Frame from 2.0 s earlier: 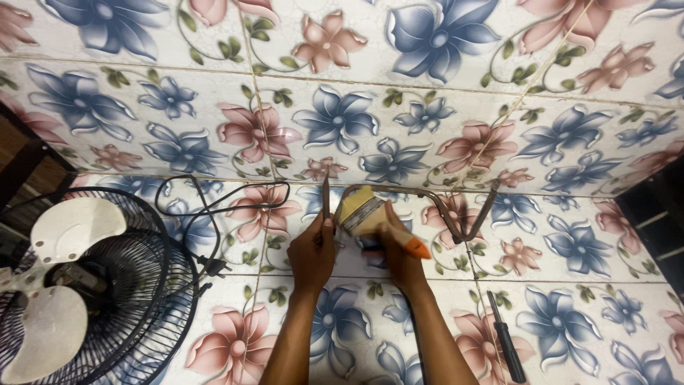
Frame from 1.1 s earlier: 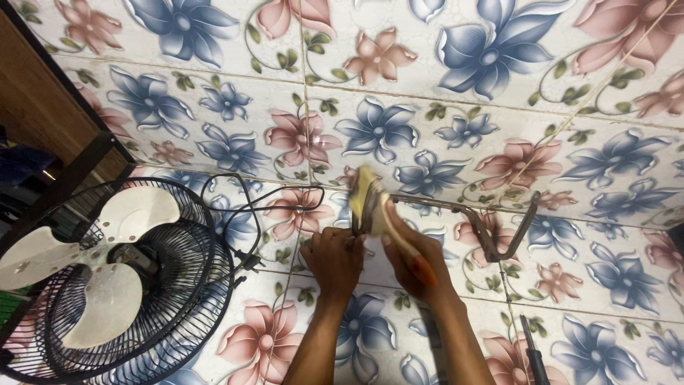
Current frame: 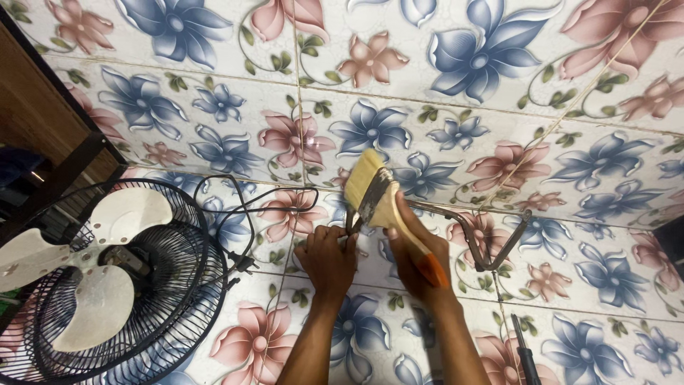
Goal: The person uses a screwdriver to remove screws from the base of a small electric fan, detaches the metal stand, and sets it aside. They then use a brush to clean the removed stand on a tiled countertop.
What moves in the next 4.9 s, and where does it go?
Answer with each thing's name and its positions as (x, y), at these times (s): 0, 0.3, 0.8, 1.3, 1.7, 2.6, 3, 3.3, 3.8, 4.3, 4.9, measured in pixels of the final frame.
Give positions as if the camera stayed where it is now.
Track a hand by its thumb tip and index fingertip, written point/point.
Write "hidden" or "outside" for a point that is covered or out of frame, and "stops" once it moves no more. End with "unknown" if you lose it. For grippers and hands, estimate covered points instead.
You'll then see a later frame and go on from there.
paintbrush with orange-tipped wooden handle: (387, 212) (378, 241) (373, 229) (374, 220) (380, 236) (373, 222) (388, 209) (368, 238) (364, 235) (360, 225) (355, 240)
right hand: (389, 232)/(395, 197) (385, 250)/(378, 219) (375, 250)/(372, 210) (375, 243)/(377, 204) (381, 250)/(378, 214) (368, 244)/(370, 206) (381, 236)/(390, 196) (369, 260)/(364, 220) (363, 258)/(358, 215) (371, 254)/(349, 222) (371, 274)/(341, 247)

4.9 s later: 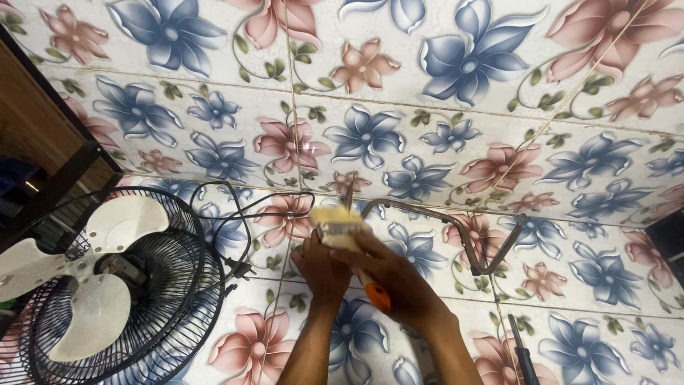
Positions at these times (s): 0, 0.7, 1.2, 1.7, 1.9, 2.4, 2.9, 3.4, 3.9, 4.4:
paintbrush with orange-tipped wooden handle: (346, 244) (587, 269) (544, 284) stops
bent metal fan stand: (413, 207) (415, 213) (412, 209) (411, 211) (413, 211) (410, 266) (402, 271) (400, 269) stops
black-handled screwdriver: (522, 353) (522, 353) (522, 353) (522, 353) (522, 353) (522, 353) (522, 353) (522, 353) (473, 338) (360, 276)
left hand: (346, 245)/(337, 238) (350, 242)/(344, 236) (349, 241)/(342, 236) (349, 240)/(342, 239) (351, 236)/(345, 235) (346, 235)/(349, 215) (342, 229)/(343, 208) (347, 227)/(354, 218) (352, 231)/(340, 219) (332, 223)/(346, 219)
right hand: (366, 277)/(336, 250) (568, 300)/(562, 275) (545, 322)/(529, 287) (541, 310)/(527, 283) (507, 287)/(510, 265) (503, 256)/(515, 235) (483, 248)/(493, 226) (485, 292)/(497, 277) (463, 328)/(469, 319) (369, 280)/(372, 252)

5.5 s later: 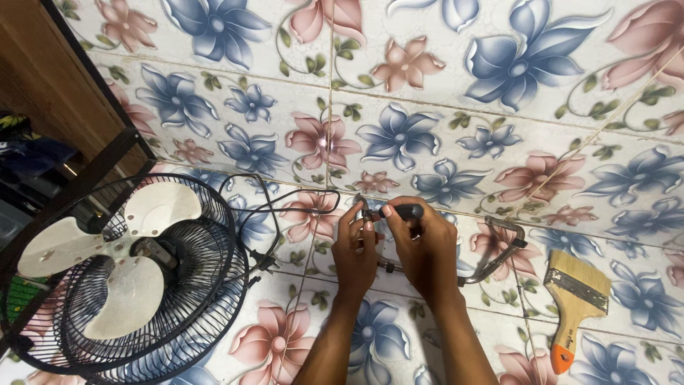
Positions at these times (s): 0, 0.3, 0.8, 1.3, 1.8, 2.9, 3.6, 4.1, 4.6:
black-handled screwdriver: (398, 213) (395, 214) (387, 213) (381, 206) (378, 217) (380, 210) (377, 206) (388, 206) (382, 205)
right hand: (385, 210)/(389, 208) (380, 214)/(385, 210) (376, 220)/(377, 213) (387, 211)/(396, 185) (382, 217)/(386, 194) (383, 218)/(398, 200) (392, 213)/(394, 198) (398, 211)/(405, 194) (399, 214)/(399, 198)

